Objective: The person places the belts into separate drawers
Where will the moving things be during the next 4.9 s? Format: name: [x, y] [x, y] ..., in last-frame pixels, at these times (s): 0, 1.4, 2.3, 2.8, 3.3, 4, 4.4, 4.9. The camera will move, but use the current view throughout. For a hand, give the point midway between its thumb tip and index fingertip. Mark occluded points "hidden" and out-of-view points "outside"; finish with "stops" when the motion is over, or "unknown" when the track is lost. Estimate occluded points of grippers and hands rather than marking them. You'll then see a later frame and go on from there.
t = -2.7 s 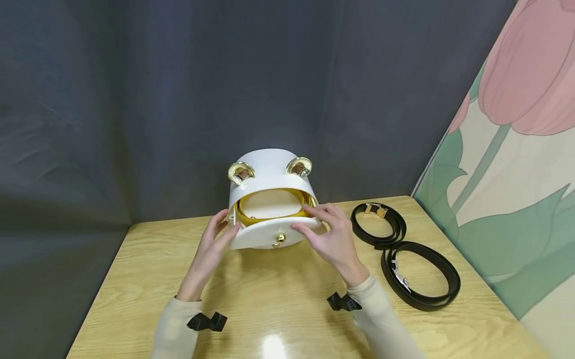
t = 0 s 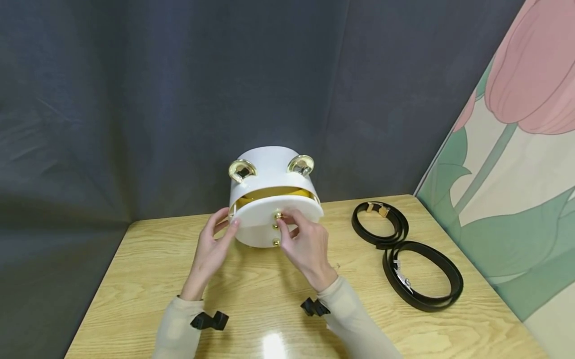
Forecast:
right hand: [284, 218] [282, 210] [282, 207] [282, 221] [282, 227] [280, 228] [281, 231] [281, 234]

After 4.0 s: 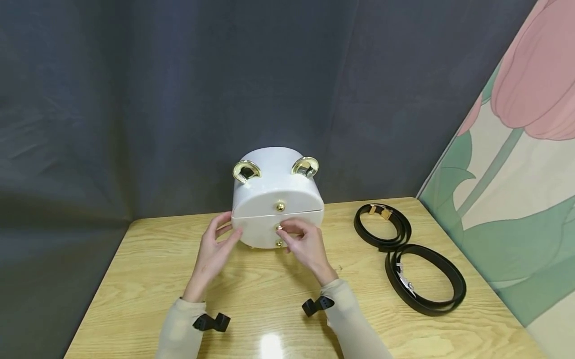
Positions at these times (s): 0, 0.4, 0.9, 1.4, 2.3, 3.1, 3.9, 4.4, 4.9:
white rectangular drawer with gold knob: [278, 225] [278, 227] [277, 228] [278, 230] [279, 234] [281, 238] stops
right hand: [284, 230] [284, 232] [285, 236] [286, 242] [286, 251] [288, 258] [289, 263] [290, 263] [294, 264]

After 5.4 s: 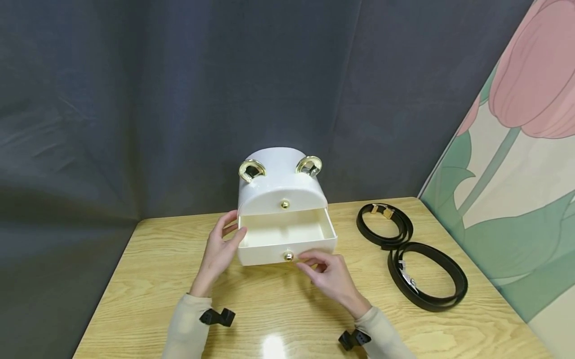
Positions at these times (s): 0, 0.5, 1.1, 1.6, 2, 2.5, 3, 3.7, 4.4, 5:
right hand: [303, 264] [314, 266] [331, 269] [350, 266] [363, 263] [377, 262] [390, 260] [404, 261] [404, 265] [403, 267]

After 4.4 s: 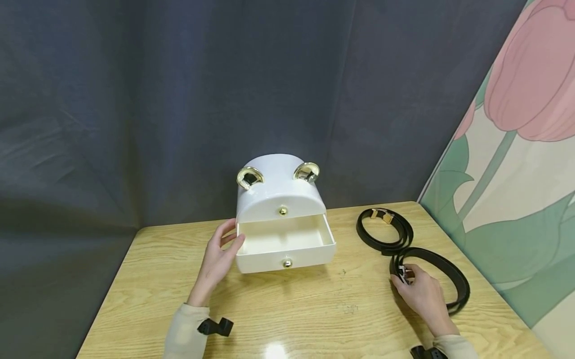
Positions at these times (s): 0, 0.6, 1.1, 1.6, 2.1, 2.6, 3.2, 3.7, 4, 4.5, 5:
black belt with silver buckle: [430, 281] [430, 282] [429, 282] [429, 282] [430, 281] [433, 279] [434, 275] [429, 265] [425, 262] [413, 256] [402, 249]
right hand: [405, 270] [404, 272] [403, 272] [404, 272] [407, 271] [413, 269] [416, 267] [416, 265] [415, 263] [409, 259] [404, 256]

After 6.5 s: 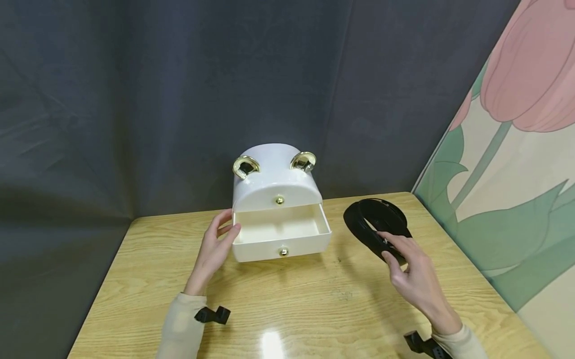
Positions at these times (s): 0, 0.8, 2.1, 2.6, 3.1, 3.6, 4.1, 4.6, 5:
black belt with silver buckle: [376, 232] [369, 229] [348, 226] [338, 225] [327, 227] [324, 228] [309, 231] [303, 231] [294, 234]
right hand: [389, 243] [383, 244] [363, 244] [352, 246] [340, 247] [333, 247] [322, 249] [316, 243] [307, 240]

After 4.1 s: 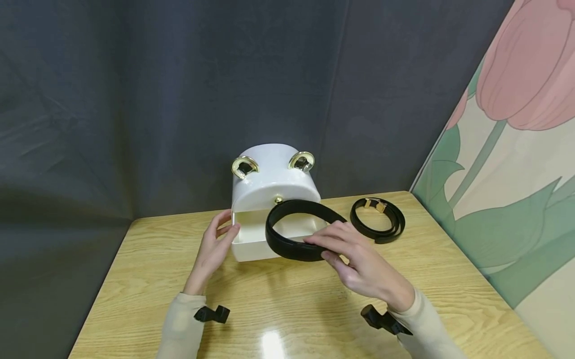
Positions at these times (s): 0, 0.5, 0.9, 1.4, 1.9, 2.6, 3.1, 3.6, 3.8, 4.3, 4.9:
black belt with silver buckle: [307, 229] [301, 229] [292, 233] [290, 230] [289, 228] [285, 226] [283, 225] stops
right hand: [321, 247] [314, 242] [306, 238] [300, 238] [297, 236] [293, 233] [289, 231] [288, 230] [287, 230] [285, 231] [289, 230]

